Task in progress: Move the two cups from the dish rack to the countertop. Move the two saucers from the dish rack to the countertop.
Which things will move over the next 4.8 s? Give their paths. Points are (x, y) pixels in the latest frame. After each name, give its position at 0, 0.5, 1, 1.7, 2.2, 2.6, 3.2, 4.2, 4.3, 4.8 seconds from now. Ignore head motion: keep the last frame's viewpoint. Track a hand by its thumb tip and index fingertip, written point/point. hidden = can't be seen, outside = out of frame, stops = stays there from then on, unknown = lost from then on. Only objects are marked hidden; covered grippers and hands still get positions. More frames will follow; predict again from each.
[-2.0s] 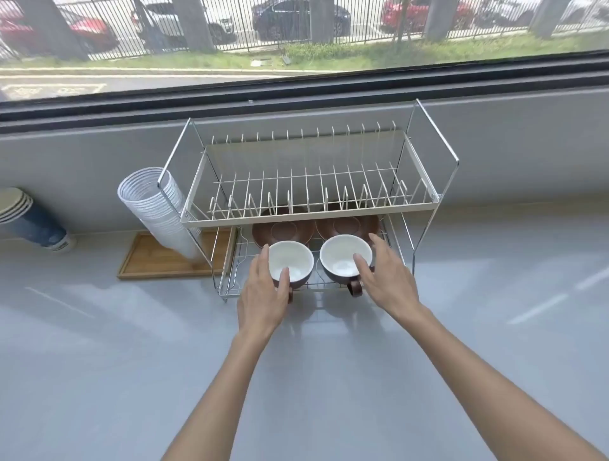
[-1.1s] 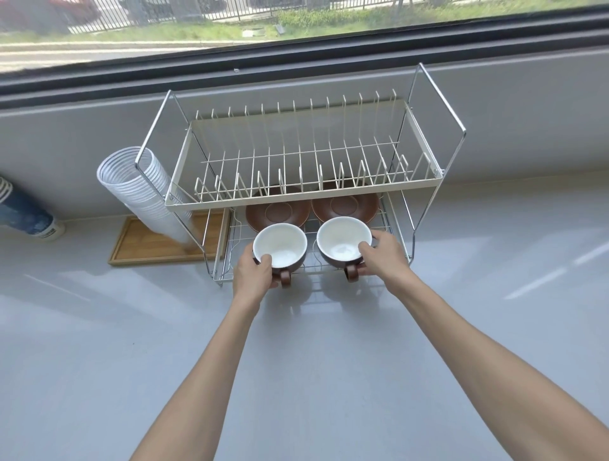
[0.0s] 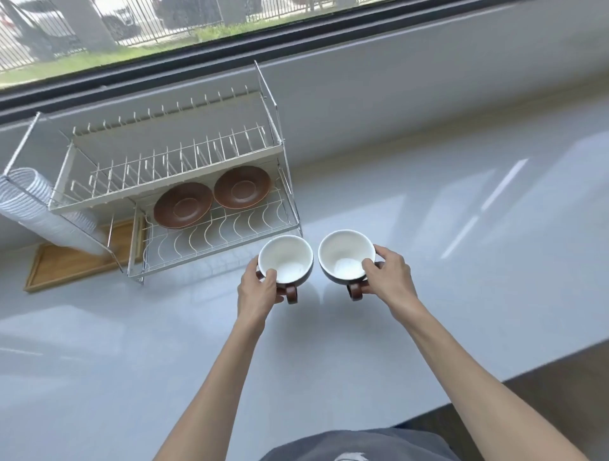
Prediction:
brown cup with white interior: (286, 261) (349, 241) (355, 231) (355, 234) (358, 232) stops
brown cup with white interior: (346, 257) (416, 236) (410, 223) (404, 229) (406, 226) stops
left hand: (268, 276)/(267, 256) (334, 251)/(327, 235) (344, 238)/(333, 225) (344, 243)/(333, 228) (343, 240)/(335, 232) (316, 248)/(312, 239) (222, 242)/(216, 224) (227, 202)/(215, 194) (228, 201)/(218, 197) (227, 196)/(214, 189)
right hand: (371, 266)/(361, 251) (441, 245)/(431, 228) (432, 229)/(427, 214) (427, 234)/(423, 220) (426, 230)/(426, 232) (370, 233)/(371, 220) (255, 233)/(252, 213) (244, 190)/(248, 173) (246, 184)/(250, 170) unknown

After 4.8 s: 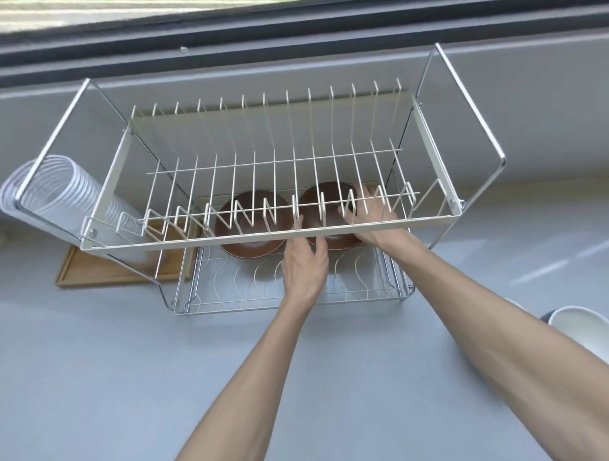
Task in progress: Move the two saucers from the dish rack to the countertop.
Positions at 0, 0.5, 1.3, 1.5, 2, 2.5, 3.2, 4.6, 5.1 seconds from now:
brown saucer: (332, 216) (336, 226) (342, 287) (347, 312) (376, 395) (447, 449) outside outside outside
left hand: (318, 234)/(298, 214) (319, 233)/(298, 211) (313, 294)/(289, 266) (315, 322)/(296, 283) (343, 405)/(325, 356) (419, 448)/(398, 395) outside/(487, 412) outside/(481, 433) (367, 444)/(356, 396)

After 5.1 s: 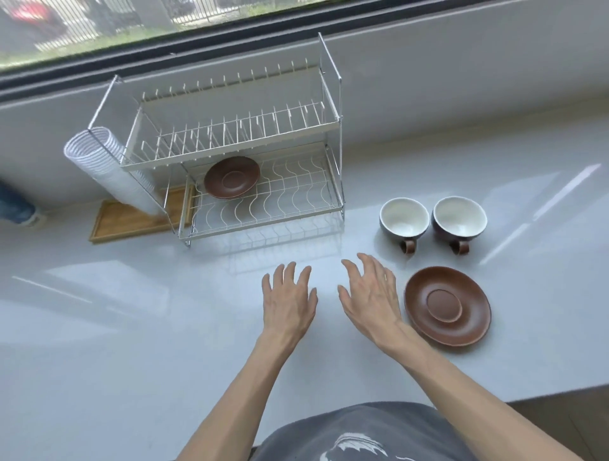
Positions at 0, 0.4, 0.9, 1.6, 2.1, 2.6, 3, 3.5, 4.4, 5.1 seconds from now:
brown saucer: (232, 178) (232, 178) (232, 178) (232, 178) (232, 179) (243, 188) (267, 217) (323, 273) (357, 291) (356, 291)
left hand: (311, 286)/(305, 264) (249, 268)/(241, 247) (225, 210)/(218, 193) (213, 178)/(203, 175) (217, 172)/(207, 175) (227, 176)/(216, 177) (251, 203)/(243, 194) (313, 263)/(306, 251) (353, 281)/(344, 269) (353, 283)/(339, 275)
right hand: (342, 284)/(347, 260) (288, 259)/(291, 234) (253, 211)/(257, 191) (243, 176)/(251, 172) (238, 172)/(250, 172) (251, 179)/(261, 175) (276, 209)/(285, 197) (336, 267)/(345, 253) (371, 288)/(378, 276) (382, 282)/(388, 274)

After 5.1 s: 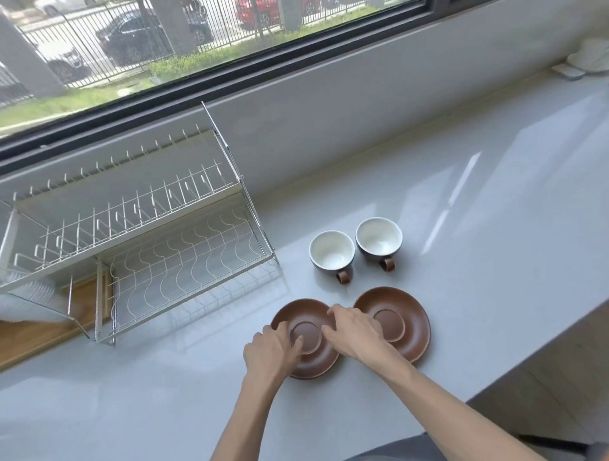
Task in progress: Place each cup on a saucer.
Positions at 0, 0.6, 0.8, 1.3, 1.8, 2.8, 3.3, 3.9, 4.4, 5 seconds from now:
brown cup with white interior: (379, 240) (379, 240) (379, 240) (375, 240) (382, 240) (394, 301) (392, 322) stops
left hand: (299, 332)/(285, 326) (379, 260)/(362, 244) (384, 252)/(377, 247) (378, 251)/(374, 243) (379, 251)/(377, 246) (370, 304)/(370, 290) (367, 323)/(369, 311) (368, 315)/(371, 308) (323, 282)/(319, 268) (322, 255)/(306, 239)
right hand: (326, 323)/(331, 311) (392, 247)/(396, 236) (399, 235)/(406, 224) (393, 225)/(395, 218) (411, 233)/(401, 225) (429, 300)/(418, 289) (424, 318)/(412, 298) (416, 305)/(412, 295) (368, 265)/(367, 246) (337, 246)/(337, 226)

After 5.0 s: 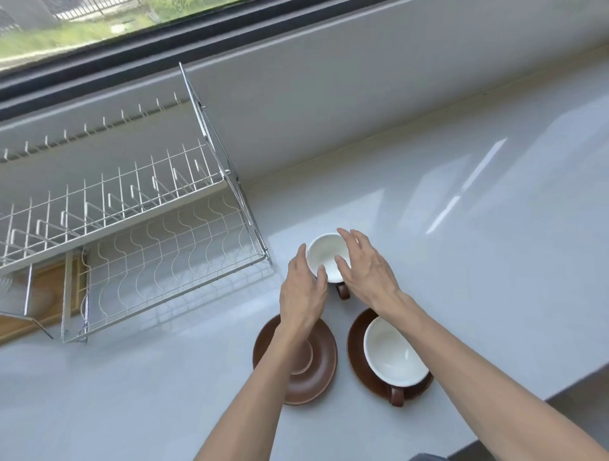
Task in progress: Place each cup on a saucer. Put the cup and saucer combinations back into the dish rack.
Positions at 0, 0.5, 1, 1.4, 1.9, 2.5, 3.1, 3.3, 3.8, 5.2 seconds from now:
brown cup with white interior: (328, 258) (330, 261) (320, 276) (306, 316) (292, 354) (291, 360) (290, 354) (291, 354) (291, 355) (238, 349)
brown saucer: (297, 358) (297, 358) (297, 358) (297, 358) (297, 358) (297, 358) (297, 358) (297, 358) (297, 358) (250, 362)
left hand: (321, 266)/(304, 243) (311, 271)/(308, 247) (297, 288)/(298, 259) (279, 331)/(286, 298) (261, 373)/(274, 336) (259, 379)/(268, 343) (261, 369)/(268, 334) (264, 371)/(271, 334) (261, 366)/(265, 343) (200, 365)/(209, 343)
right hand: (340, 256)/(342, 230) (361, 251)/(350, 239) (355, 271)/(343, 254) (341, 316)/(329, 295) (325, 351)/(314, 332) (320, 356)/(313, 338) (318, 347)/(309, 332) (320, 347)/(311, 332) (316, 340)/(316, 326) (260, 329)/(246, 320)

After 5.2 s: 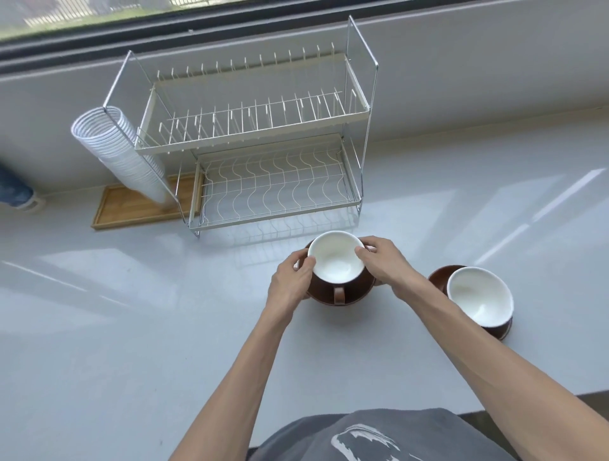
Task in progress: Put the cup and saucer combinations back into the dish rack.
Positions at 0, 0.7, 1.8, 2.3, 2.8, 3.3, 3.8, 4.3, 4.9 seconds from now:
brown cup with white interior: (337, 259) (312, 191) (307, 158) stops
brown saucer: (339, 278) (316, 212) (309, 175) stops
left hand: (312, 258)/(313, 249) (285, 191)/(287, 185) (285, 160)/(289, 163) (292, 162)/(287, 161) (325, 210)/(322, 198) (404, 246)/(403, 224) (450, 283)/(443, 260) (456, 280)/(442, 266) (455, 282)/(457, 277)
right hand: (359, 248)/(346, 240) (334, 176)/(321, 174) (327, 148)/(320, 152) (320, 161)/(326, 150) (346, 201)/(346, 185) (424, 251)/(431, 228) (488, 283)/(496, 264) (508, 292)/(500, 281) (505, 296)/(490, 285)

